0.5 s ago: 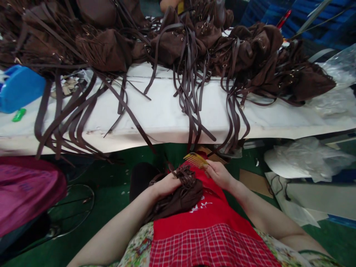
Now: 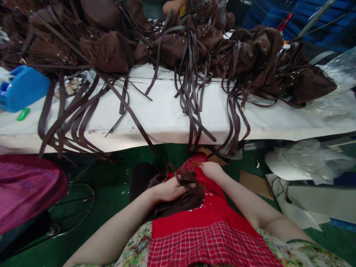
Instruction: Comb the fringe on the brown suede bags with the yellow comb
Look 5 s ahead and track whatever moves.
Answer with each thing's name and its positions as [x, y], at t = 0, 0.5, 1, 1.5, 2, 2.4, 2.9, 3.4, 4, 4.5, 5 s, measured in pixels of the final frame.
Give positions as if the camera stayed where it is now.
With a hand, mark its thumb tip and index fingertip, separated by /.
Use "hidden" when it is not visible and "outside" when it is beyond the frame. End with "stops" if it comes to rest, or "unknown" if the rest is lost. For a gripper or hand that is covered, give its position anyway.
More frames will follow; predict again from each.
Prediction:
yellow wide-tooth comb: [196, 164] [189, 172] [200, 154] [195, 165] [187, 184] [192, 157] [190, 161] [182, 154] [181, 174] [179, 166] [186, 150]
brown suede fringed bag: [179, 197] [181, 197] [177, 195] [174, 193] [170, 198] [174, 196] [172, 195] [173, 196] [171, 196] [172, 198] [175, 190]
left hand: [196, 188]/[197, 191] [194, 179]/[198, 178] [181, 165]/[186, 169] [176, 163]/[181, 166] [181, 165]/[182, 171] [189, 185]/[192, 176] [184, 178]/[186, 171] [180, 166]/[187, 176] [184, 185]/[186, 179] [191, 178]/[185, 187] [199, 206]/[194, 207]
right hand: [199, 167]/[202, 170] [194, 174]/[196, 177] [200, 161]/[200, 165] [193, 184]/[193, 175] [196, 196]/[196, 194] [200, 174]/[196, 171] [191, 179]/[188, 174] [180, 173]/[186, 176] [190, 175]/[189, 176] [188, 170]/[189, 169] [186, 164]/[186, 161]

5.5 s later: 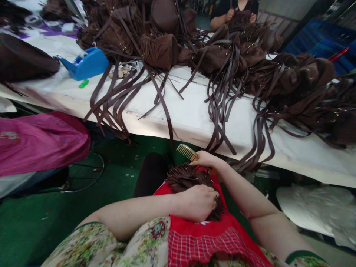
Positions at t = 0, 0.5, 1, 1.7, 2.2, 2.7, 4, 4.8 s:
yellow wide-tooth comb: [189, 153] [192, 150] [222, 125] [216, 143] [215, 144] [222, 142] [215, 128] [198, 162]
brown suede fringed bag: [195, 185] [203, 188] [191, 151] [169, 148] [181, 150] [181, 152] [189, 135] [186, 203]
left hand: [211, 214]/[207, 211] [195, 184]/[202, 171] unknown
right hand: [190, 166]/[194, 164] [193, 166]/[191, 164] [211, 140]/[209, 139] [203, 155]/[202, 153] [205, 160]/[202, 160] [209, 156]/[208, 158] [198, 140]/[201, 141] [199, 183]/[195, 179]

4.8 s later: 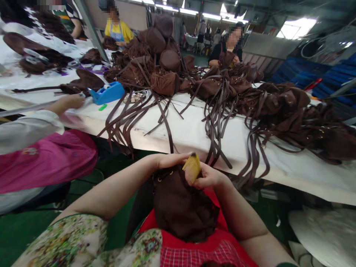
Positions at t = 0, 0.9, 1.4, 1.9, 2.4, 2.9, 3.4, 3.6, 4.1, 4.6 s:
yellow wide-tooth comb: [192, 168] [182, 177] [182, 180] [197, 173] [195, 183] [183, 177] [200, 171] [206, 168] [192, 188] [196, 175]
brown suede fringed bag: [182, 205] [185, 207] [192, 198] [197, 193] [186, 204] [194, 194] [203, 196] [191, 200] [189, 205] [191, 204]
left hand: [190, 155]/[186, 154] [192, 187]/[196, 187] [200, 198]/[200, 197] [197, 183]/[200, 187] [190, 194]/[197, 189] [198, 187]/[200, 188] [202, 192]/[208, 189] [194, 177]/[200, 186] [185, 168]/[197, 170] [189, 171]/[198, 179]
right hand: [192, 185]/[190, 184] [193, 178]/[192, 180] [190, 183]/[189, 185] [204, 173]/[204, 181] [204, 188]/[201, 192] [190, 186]/[192, 184] [203, 183]/[204, 188] [211, 175]/[209, 183] [201, 192]/[197, 188] [206, 181]/[201, 175]

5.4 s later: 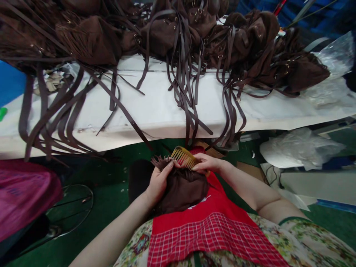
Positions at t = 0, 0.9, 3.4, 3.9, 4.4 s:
yellow wide-tooth comb: [185, 158] [198, 163] hidden hidden hidden
brown suede fringed bag: [181, 189] [178, 191] hidden hidden [176, 196]
left hand: [174, 163]/[177, 165] [183, 162]/[190, 165] unknown
right hand: [195, 169]/[186, 168] [209, 179]/[207, 178] unknown

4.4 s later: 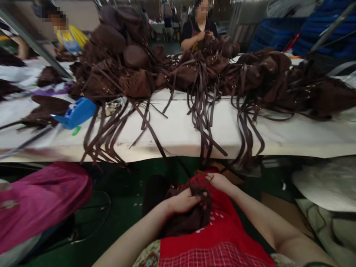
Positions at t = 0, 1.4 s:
left hand: [207, 195]/[205, 205] [210, 199]/[204, 213]

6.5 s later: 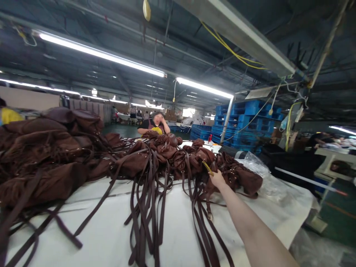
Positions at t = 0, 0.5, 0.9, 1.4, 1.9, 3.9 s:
yellow wide-tooth comb: [207, 168] [235, 193] outside hidden outside outside
brown suede fringed bag: [218, 180] [223, 198] outside hidden hidden hidden
right hand: [212, 175]/[211, 174] [235, 201]/[233, 197] outside unknown

